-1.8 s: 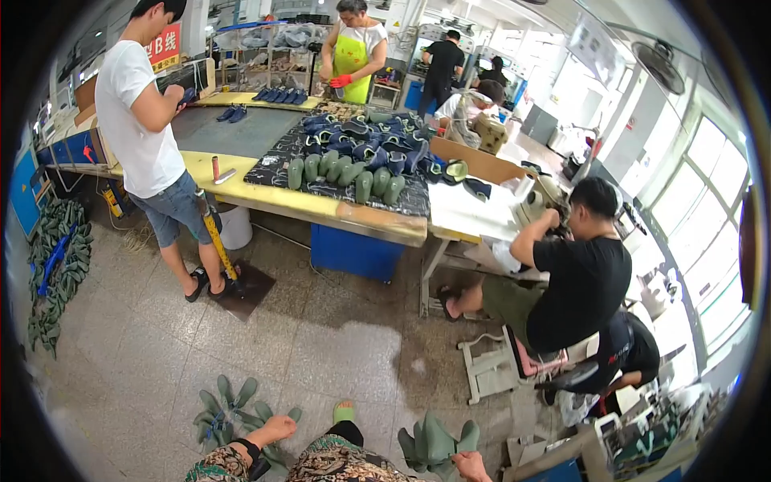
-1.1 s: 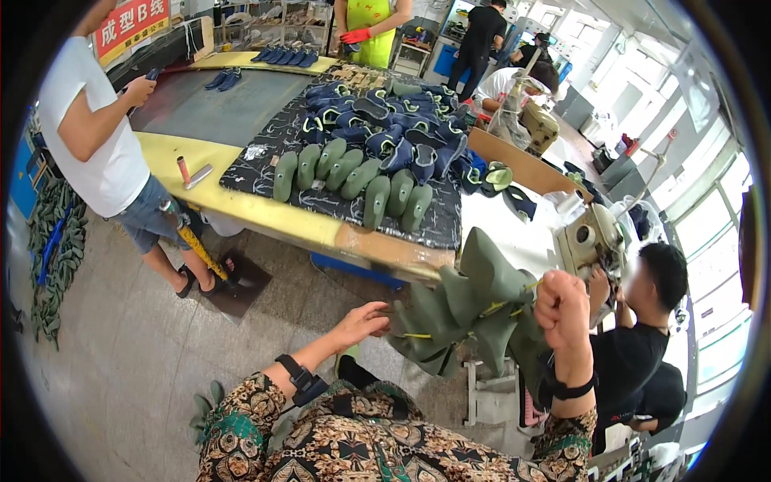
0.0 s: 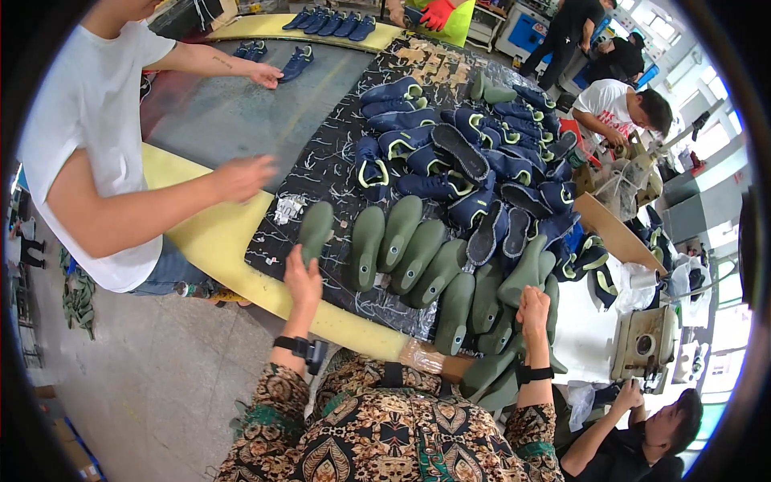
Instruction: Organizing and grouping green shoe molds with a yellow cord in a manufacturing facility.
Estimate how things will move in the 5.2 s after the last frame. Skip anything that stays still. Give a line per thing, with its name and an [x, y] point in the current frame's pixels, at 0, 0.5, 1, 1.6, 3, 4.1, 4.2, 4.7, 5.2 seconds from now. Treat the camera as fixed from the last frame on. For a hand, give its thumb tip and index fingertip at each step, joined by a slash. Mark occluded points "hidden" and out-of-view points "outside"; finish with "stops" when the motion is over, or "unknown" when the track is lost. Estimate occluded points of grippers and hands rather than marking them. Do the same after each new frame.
bundle of green shoe molds: [516, 325] [517, 317] [517, 321] [528, 320] [523, 319] [530, 320] [529, 317] [527, 321] [540, 332]
green shoe mold: [313, 233] [289, 226] [289, 226] [289, 226] hidden hidden hidden hidden hidden
green shoe mold: [366, 247] [364, 235] [346, 241] [271, 237] stops
green shoe mold: [399, 234] [399, 234] [373, 249] [301, 232] stops
green shoe mold: [417, 254] [417, 254] [417, 254] [423, 245] [317, 244] stops
green shoe mold: [437, 272] [437, 272] [437, 272] [444, 268] [347, 250] stops
green shoe mold: [454, 312] [454, 312] [454, 312] [454, 312] [459, 276] [381, 251] [370, 260] stops
green shoe mold: [485, 296] [485, 296] [485, 296] [485, 296] [485, 296] [407, 260] [397, 266] stops
green shoe mold: [498, 330] [498, 330] [498, 330] [498, 330] [498, 330] [498, 330] [498, 330] [485, 319] [419, 275]
left hand: [313, 262]/[299, 246] [375, 250]/[355, 243] [361, 275]/[343, 270] [431, 286]/[415, 264] [451, 324]/[458, 305] [405, 288]/[394, 273] [456, 309]/[449, 288] [464, 330]/[485, 314] [394, 307]/[413, 285]
right hand: [527, 286]/[526, 301] [522, 283]/[523, 299] [516, 283]/[517, 300] [513, 285]/[514, 301] [517, 279]/[518, 297] [519, 280]/[523, 297] [519, 280]/[523, 297] [514, 283]/[517, 300] [585, 294]/[590, 315]

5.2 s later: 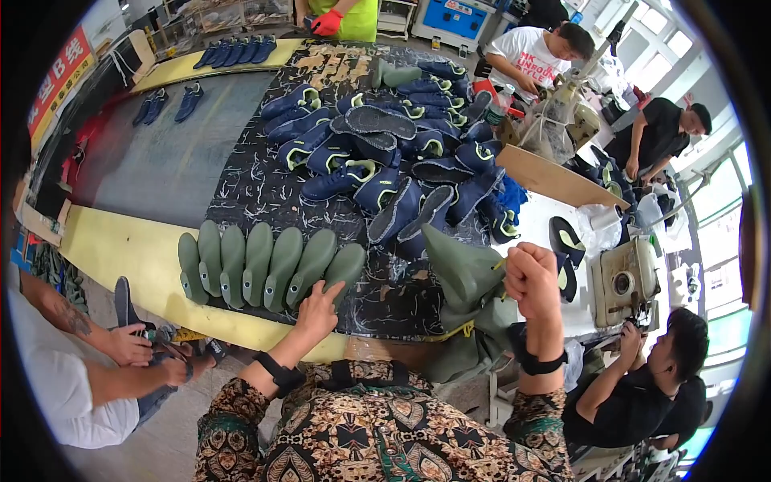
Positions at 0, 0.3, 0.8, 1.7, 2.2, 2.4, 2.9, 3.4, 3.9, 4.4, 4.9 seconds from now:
bundle of green shoe molds: [470, 301] [450, 261] [409, 261] [419, 265] stops
yellow cord: [464, 328] [529, 225] [429, 268] [441, 298] [452, 291] [447, 281] [436, 292] [429, 295] [415, 299] [411, 290] [413, 282]
green shoe mold: [342, 272] [342, 273] [337, 278] [344, 289] stops
left hand: [327, 309]/[340, 283] [325, 308]/[337, 282] [328, 311]/[337, 284] [413, 310]/[433, 281] [424, 297]/[438, 280] [428, 295]/[425, 296] [424, 297]/[418, 298] [415, 301]/[418, 296] [412, 302]/[416, 296] [382, 236]/[391, 260] [376, 171]/[387, 183]
right hand: [511, 248]/[524, 269] [548, 199]/[563, 230] [458, 222]/[461, 232] [446, 311]/[452, 330] [469, 278]/[471, 298] [482, 263]/[469, 275] [455, 301]/[461, 276] [442, 310]/[439, 316] [445, 296]/[433, 295] [452, 256]/[430, 268] [454, 329]/[438, 363]

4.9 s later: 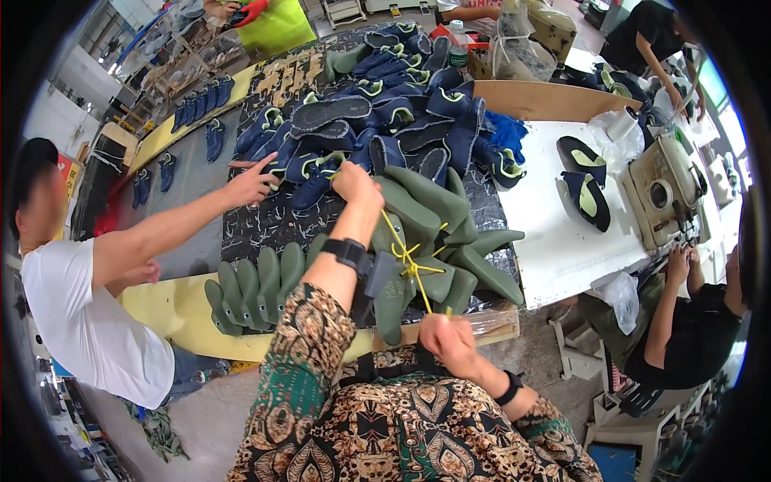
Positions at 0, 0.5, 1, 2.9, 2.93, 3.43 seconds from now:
bundle of green shoe molds: [428, 241] [428, 241] [428, 241] [428, 241] [428, 241] [396, 230]
yellow cord: [408, 263] [394, 254] [338, 255] [373, 217] [371, 220] [374, 162]
left hand: [349, 162]/[363, 169] [267, 112]/[274, 137] [225, 198]/[244, 220] [307, 212]/[316, 194] [329, 236]/[336, 225] [384, 308]/[378, 278]
right hand: [453, 305]/[449, 344] [456, 287]/[457, 268] [383, 302]/[406, 304] [395, 248]/[407, 252] [394, 246]/[406, 252] [386, 121]/[404, 140]

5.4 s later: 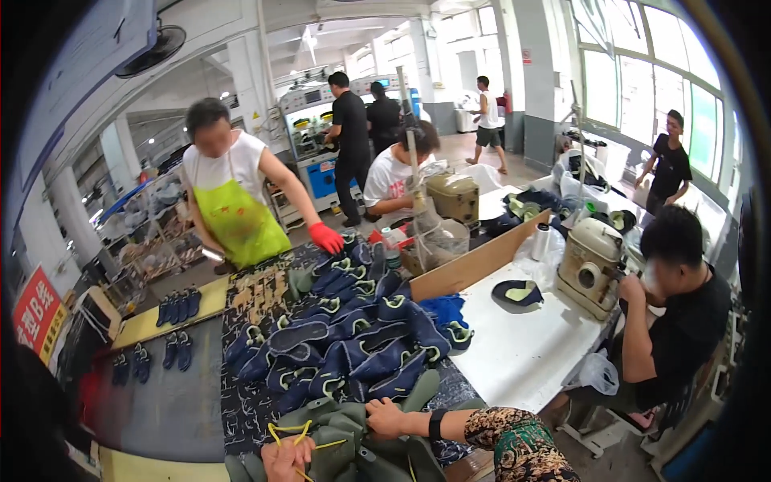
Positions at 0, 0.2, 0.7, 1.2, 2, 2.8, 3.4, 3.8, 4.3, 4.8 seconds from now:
bundle of green shoe molds: [361, 443] [364, 448] [372, 417] [349, 416] [373, 423] [382, 432] [361, 405] [360, 398] stops
yellow cord: [299, 440] [291, 456] [294, 438] [325, 366] [327, 388] [370, 375] [255, 341] [228, 411] [240, 466] [285, 473]
green shoe mold: hidden hidden hidden [378, 445] [378, 445] [378, 445] [378, 445] [409, 467] [406, 442] [419, 444]
left hand: [285, 443]/[293, 464] [261, 441]/[280, 463] [244, 451]/[255, 454] [315, 471]/[313, 464] [354, 388]/[350, 366] [352, 366]/[356, 388] [149, 288]/[156, 321] [98, 419]/[122, 453] unknown
right hand: [370, 437]/[373, 425] [373, 445]/[377, 436] [369, 378]/[387, 392] [341, 314]/[365, 330] [272, 340]/[293, 359] [365, 404]/[383, 418] [380, 350]/[390, 366] [428, 457]/[424, 433] [395, 446]/[389, 430] [345, 338]/[356, 352]

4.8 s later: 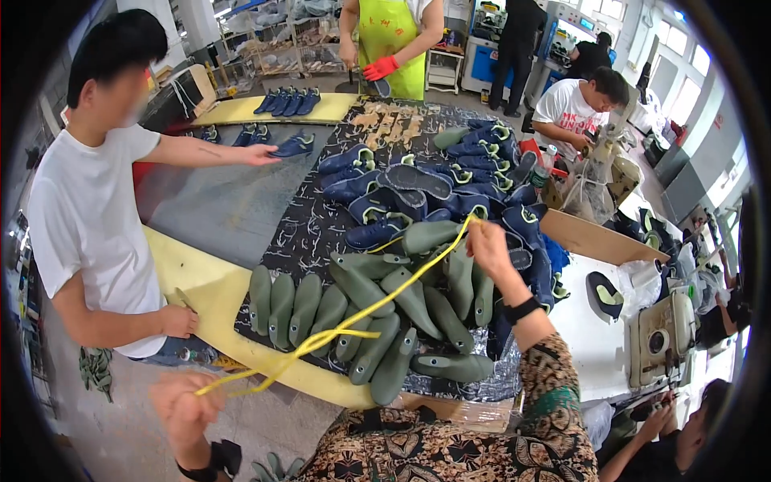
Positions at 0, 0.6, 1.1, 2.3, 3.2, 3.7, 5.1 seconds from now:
yellow cord: [331, 334] [481, 321] [454, 339] outside hidden hidden hidden
left hand: [182, 401]/[204, 422] [341, 399]/[342, 415] [385, 429]/[384, 423] outside unknown
right hand: [470, 216]/[468, 237] [562, 134]/[546, 140] [523, 390]/[521, 391] outside unknown

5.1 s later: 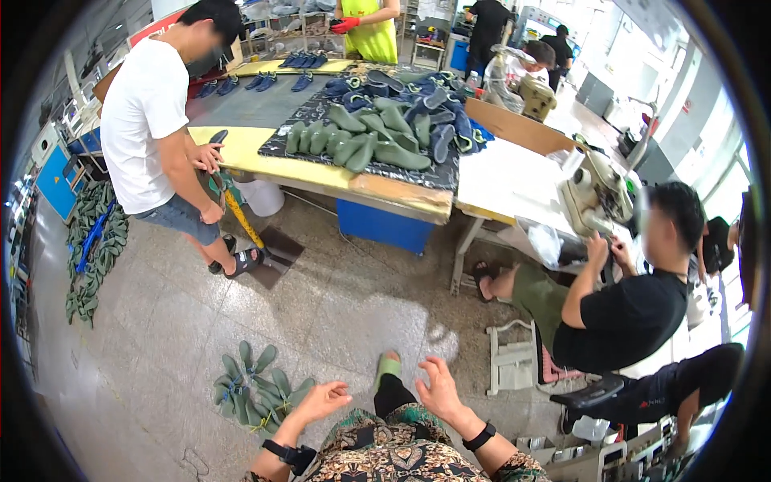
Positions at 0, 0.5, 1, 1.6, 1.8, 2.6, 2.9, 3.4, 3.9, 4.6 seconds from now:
green shoe mold: [294, 137] [294, 137] [294, 137] [282, 139] [274, 135] stops
green shoe mold: [308, 137] [308, 137] [308, 137] [298, 140] [288, 137] stops
green shoe mold: [322, 140] [322, 140] [322, 140] [322, 140] [322, 140] [302, 142] [298, 147] stops
green shoe mold: [336, 142] [336, 142] [336, 142] [336, 142] [336, 142] [315, 137] [313, 122] [313, 122] [313, 122] hidden
green shoe mold: [349, 148] [349, 148] [349, 148] [349, 148] [349, 148] [347, 143] [334, 143] [334, 147] [332, 145] [329, 143]
green shoe mold: [363, 153] [363, 153] [363, 153] [362, 157] [362, 158] [367, 157] [361, 165] [346, 166] [341, 161] [356, 158]
left hand: [348, 399]/[345, 387] [312, 296]/[309, 294] [294, 166]/[289, 161] [291, 152]/[280, 155] [285, 148]/[273, 145] [307, 160]/[299, 155] [324, 152]/[320, 144] [326, 163]/[331, 154] [327, 167]/[329, 159] [330, 133]/[324, 125]
right hand: [419, 380]/[424, 364] [366, 247]/[368, 241] [342, 201]/[347, 199] [358, 175]/[360, 173] [359, 176]/[360, 174] [331, 165]/[342, 152] [363, 147]/[373, 142] [353, 165]/[354, 151] [347, 158]/[344, 147] [371, 141]/[372, 155]

